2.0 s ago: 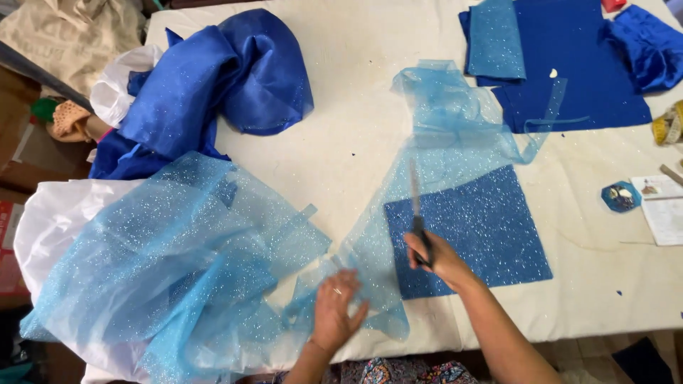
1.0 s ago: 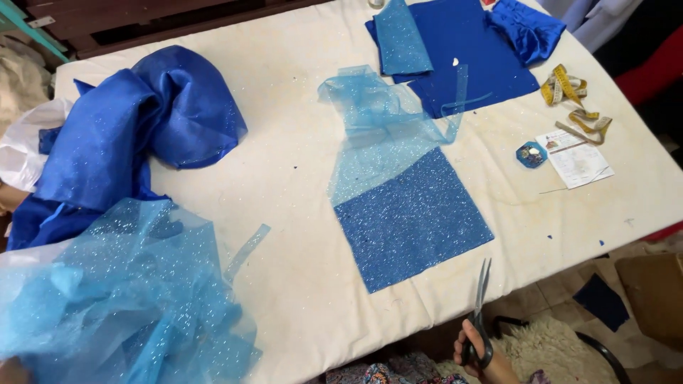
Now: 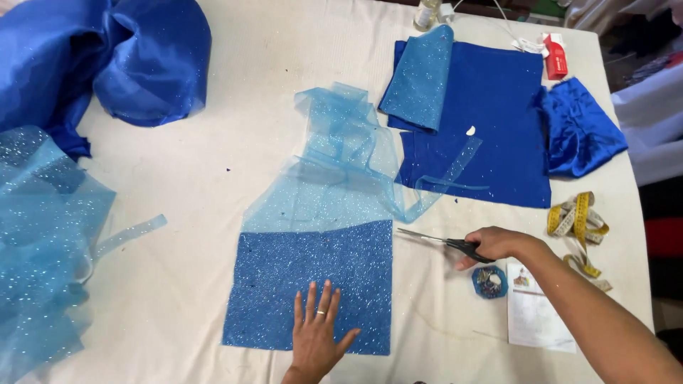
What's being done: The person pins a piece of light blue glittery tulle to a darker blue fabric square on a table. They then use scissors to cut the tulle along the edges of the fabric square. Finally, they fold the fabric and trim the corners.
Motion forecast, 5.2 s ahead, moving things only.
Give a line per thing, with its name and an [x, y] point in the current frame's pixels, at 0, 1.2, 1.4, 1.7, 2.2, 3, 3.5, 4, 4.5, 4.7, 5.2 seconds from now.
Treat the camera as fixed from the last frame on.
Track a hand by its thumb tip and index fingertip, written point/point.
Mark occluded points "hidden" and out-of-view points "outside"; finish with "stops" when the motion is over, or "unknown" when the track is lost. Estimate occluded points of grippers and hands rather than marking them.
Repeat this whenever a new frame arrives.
black-handled scissors: [448, 242] [443, 219] [441, 222] [431, 222] [433, 219] [418, 216] [413, 215] [405, 217] [394, 220] [393, 221] [385, 225]
left hand: [360, 328]/[335, 287] [363, 314]/[338, 270] stops
right hand: [457, 270]/[473, 259] [457, 236]/[463, 233] [455, 241]/[462, 237] [446, 240]/[454, 235] [448, 238]/[454, 229] [440, 234]/[448, 217] [435, 232]/[442, 214] [426, 233]/[434, 218] [413, 239]/[424, 221] [411, 239]/[422, 222] [399, 244]/[410, 230]

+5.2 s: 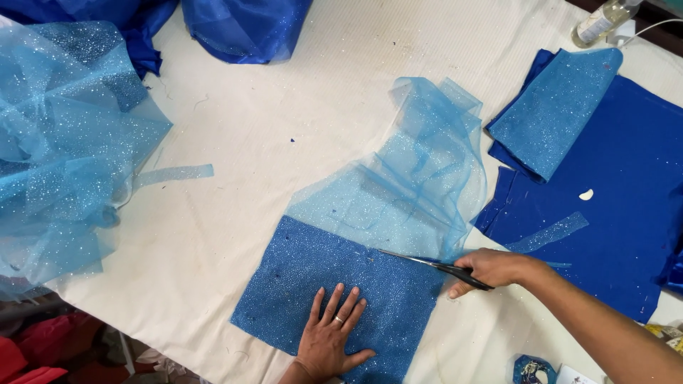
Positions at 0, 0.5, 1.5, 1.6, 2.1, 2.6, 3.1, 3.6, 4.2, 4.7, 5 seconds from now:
black-handled scissors: [440, 267] [429, 266] [403, 260] [400, 260] [388, 257] [375, 254] [361, 250] [348, 246] [333, 242] [323, 237] [321, 248]
left hand: [377, 354]/[366, 298] [376, 355]/[366, 299] [374, 356]/[364, 300] [374, 357]/[364, 300] [372, 357]/[362, 300] [344, 300]/[325, 262] [325, 275]/[294, 232] stops
right hand: [449, 297]/[467, 285] [436, 294]/[455, 285] [406, 289]/[426, 279] [402, 288]/[423, 280] [389, 284]/[408, 277] [374, 281]/[394, 276] [360, 276]/[381, 272] [347, 271]/[369, 268] [328, 267]/[353, 264] [321, 264]/[343, 260] [317, 275]/[341, 273]

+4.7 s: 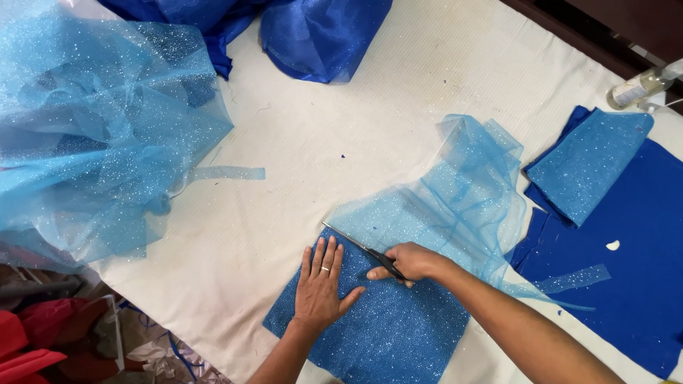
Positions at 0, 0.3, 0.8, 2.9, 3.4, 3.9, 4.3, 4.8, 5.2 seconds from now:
black-handled scissors: [369, 252] [365, 261] [362, 249] outside outside outside outside stops
blue fabric square with glitter tulle overlay: [368, 313] [368, 313] [368, 313] [368, 313] [368, 313] [368, 313] [370, 318] [392, 297] [467, 92]
left hand: [365, 287]/[341, 243] [363, 289]/[339, 246] [363, 291]/[340, 248] outside unknown
right hand: [367, 278]/[386, 276] [361, 287]/[380, 289] [355, 280]/[382, 270] outside outside outside [430, 361]/[448, 361] [482, 327]/[475, 324] [540, 141]/[537, 152]

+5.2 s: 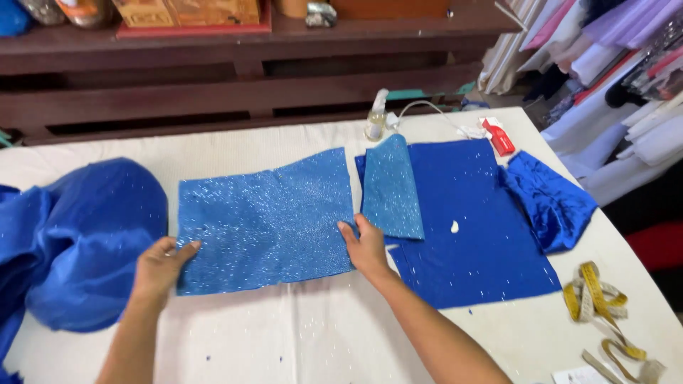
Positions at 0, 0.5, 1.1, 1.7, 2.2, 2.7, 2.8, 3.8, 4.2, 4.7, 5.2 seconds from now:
blue fabric square with glitter tulle overlay: [267, 227] [291, 228] [279, 229] [270, 235] stops
two-sided royal blue and light blue glitter fabric piece: [392, 190] [392, 190] [392, 188] [405, 294] outside [409, 382] outside [520, 319] [484, 283] stops
left hand: [196, 246]/[187, 249] [229, 259]/[225, 255] [211, 257]/[210, 253] [320, 334]/[326, 328] outside outside outside outside outside [322, 358]/[326, 356] [191, 277]/[174, 284]
right hand: [340, 226]/[347, 231] [369, 218]/[374, 218] [409, 200]/[415, 201] [435, 300]/[431, 290] outside [424, 367]/[424, 341] outside/[440, 361] [579, 320]/[574, 301] [409, 370]/[396, 355] outside [377, 344]/[385, 341]

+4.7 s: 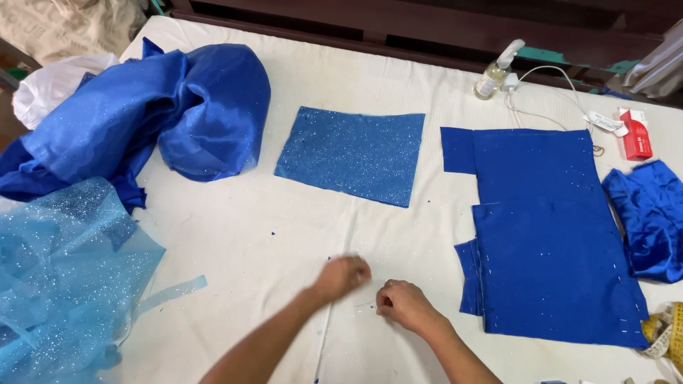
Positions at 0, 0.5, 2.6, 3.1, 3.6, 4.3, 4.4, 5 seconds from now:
blue fabric square with glitter tulle overlay: [353, 154] [351, 151] [302, 344] [286, 370] outside outside outside [277, 370]
left hand: [361, 272]/[364, 273] [272, 166]/[257, 167] [283, 300]/[279, 283] [279, 311]/[279, 307] [314, 373]/[321, 370] [327, 383]/[336, 373] [326, 383]/[334, 373] [261, 298]/[256, 293]
right hand: [382, 309]/[383, 313] [415, 279]/[424, 280] unknown

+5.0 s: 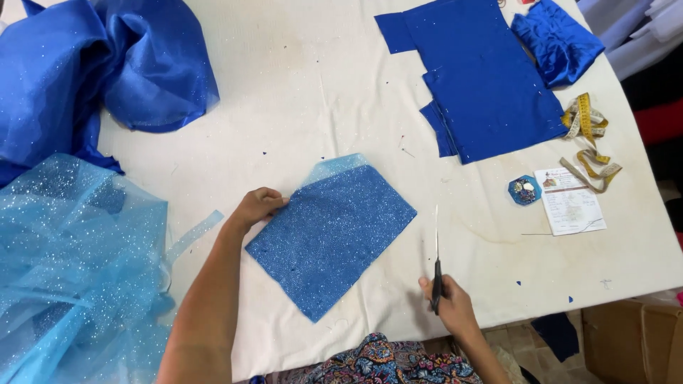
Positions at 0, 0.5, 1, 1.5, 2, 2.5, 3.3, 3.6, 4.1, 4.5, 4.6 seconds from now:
black-handled scissors: [438, 262] [417, 272] [393, 254] [396, 244] [417, 239] [426, 244] [420, 260] stops
blue fabric square with glitter tulle overlay: [331, 237] [326, 252] [326, 251] [331, 251] [364, 266] stops
left hand: [288, 201]/[281, 201] [260, 311]/[265, 301] [351, 284]/[354, 249] [368, 276]/[379, 248] [392, 262]/[395, 250] [392, 256]/[391, 250] stops
right hand: [422, 280]/[431, 296] [388, 295]/[396, 294] [360, 279]/[376, 273] [371, 267]/[385, 264] [392, 259]/[406, 256] [403, 266]/[414, 260] [424, 288]/[444, 271] [425, 292]/[445, 275] stops

